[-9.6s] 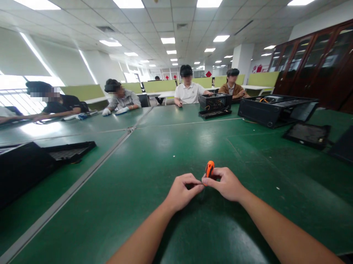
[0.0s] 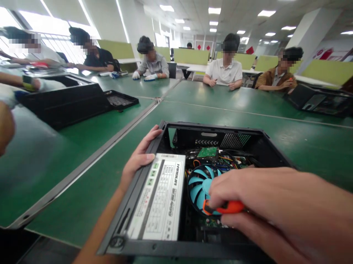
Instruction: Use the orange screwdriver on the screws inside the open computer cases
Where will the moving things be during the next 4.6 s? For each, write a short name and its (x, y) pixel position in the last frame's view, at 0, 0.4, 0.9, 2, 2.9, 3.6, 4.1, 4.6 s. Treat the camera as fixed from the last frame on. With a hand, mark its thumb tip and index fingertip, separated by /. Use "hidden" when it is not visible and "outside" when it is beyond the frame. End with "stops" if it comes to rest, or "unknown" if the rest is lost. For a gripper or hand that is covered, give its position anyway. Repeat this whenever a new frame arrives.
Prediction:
orange and black screwdriver: (222, 208) (199, 203) (196, 207) (198, 153) outside (183, 165) (209, 184) (263, 195)
black computer case with teal fan: (207, 189) (198, 192) (200, 197) (215, 200) hidden (105, 185) (58, 132) (43, 120)
left hand: (154, 154)/(162, 133) (153, 155)/(161, 133) (154, 157)/(162, 134) (153, 155)/(161, 133) (244, 203)/(224, 193) (188, 139)/(170, 149) (133, 123)/(124, 108) (159, 133)/(156, 119)
right hand: (229, 217)/(211, 220) (203, 212)/(198, 216) (202, 205)/(189, 203) (198, 160)/(187, 147) outside/(303, 200) (162, 169)/(180, 144) (188, 193)/(196, 155) (261, 188)/(245, 167)

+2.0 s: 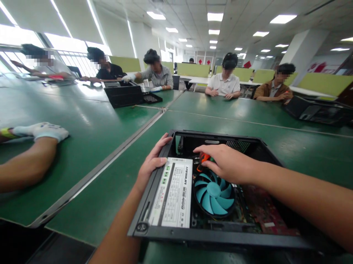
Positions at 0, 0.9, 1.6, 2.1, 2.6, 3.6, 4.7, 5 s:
orange and black screwdriver: (204, 158) (350, 252) (191, 168) (214, 187) (264, 198) (259, 186) (238, 186) (241, 186)
black computer case with teal fan: (221, 189) outside (144, 174) (95, 138) (99, 129) (113, 136) stops
left hand: (166, 159)/(171, 139) (246, 203)/(228, 194) (195, 145)/(178, 154) (146, 131)/(138, 119) (169, 140)/(166, 128) (250, 201)/(242, 204) (235, 178)/(232, 178) (236, 177)/(233, 189)
right hand: (204, 163)/(194, 152) (346, 222)/(299, 200) (174, 170)/(187, 150) (195, 194)/(201, 160) (262, 192)/(247, 172) (260, 185)/(255, 183) (245, 196)/(241, 187) (243, 194)/(240, 187)

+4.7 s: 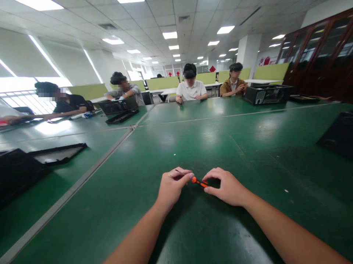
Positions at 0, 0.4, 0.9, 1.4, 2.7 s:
orange and black screwdriver: (199, 182) (201, 181) (202, 181) (202, 182) outside
black computer case with red graphics card: (338, 134) (338, 134) (338, 134) (338, 134) (284, 144)
left hand: (193, 176)/(192, 176) (192, 174)/(192, 187) (193, 175)/(191, 187) (196, 179)/(196, 172) (286, 137)/(275, 130)
right hand: (207, 190)/(203, 183) (208, 188)/(204, 182) (207, 189)/(204, 182) (209, 190)/(204, 183) outside

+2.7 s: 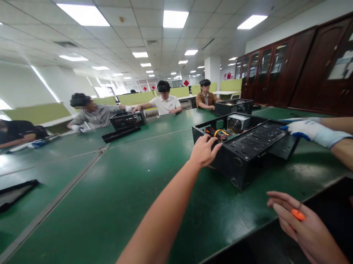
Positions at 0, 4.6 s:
orange and black screwdriver: (298, 215) (241, 146)
black computer case with red graphics card: (243, 145) (196, 188)
left hand: (223, 145)/(220, 140) (175, 204)/(183, 185)
right hand: (269, 201)/(266, 190) (231, 146)/(229, 143)

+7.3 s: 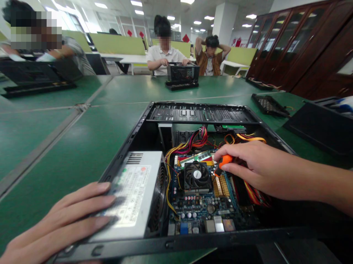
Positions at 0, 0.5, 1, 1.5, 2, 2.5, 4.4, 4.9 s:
orange and black screwdriver: (223, 164) (222, 166) (198, 169) (176, 177) (176, 176) (178, 151) (351, 208) (308, 196)
black computer case with red graphics card: hidden hidden (191, 184) (185, 187) (187, 186) (187, 190) (243, 188) (200, 177)
right hand: (224, 165)/(215, 166) (218, 174)/(216, 166) (203, 168)/(192, 164) (177, 180)/(168, 179) (175, 180)/(170, 176) (179, 147)/(171, 137) (339, 170)/(305, 153) (300, 203)/(271, 150)

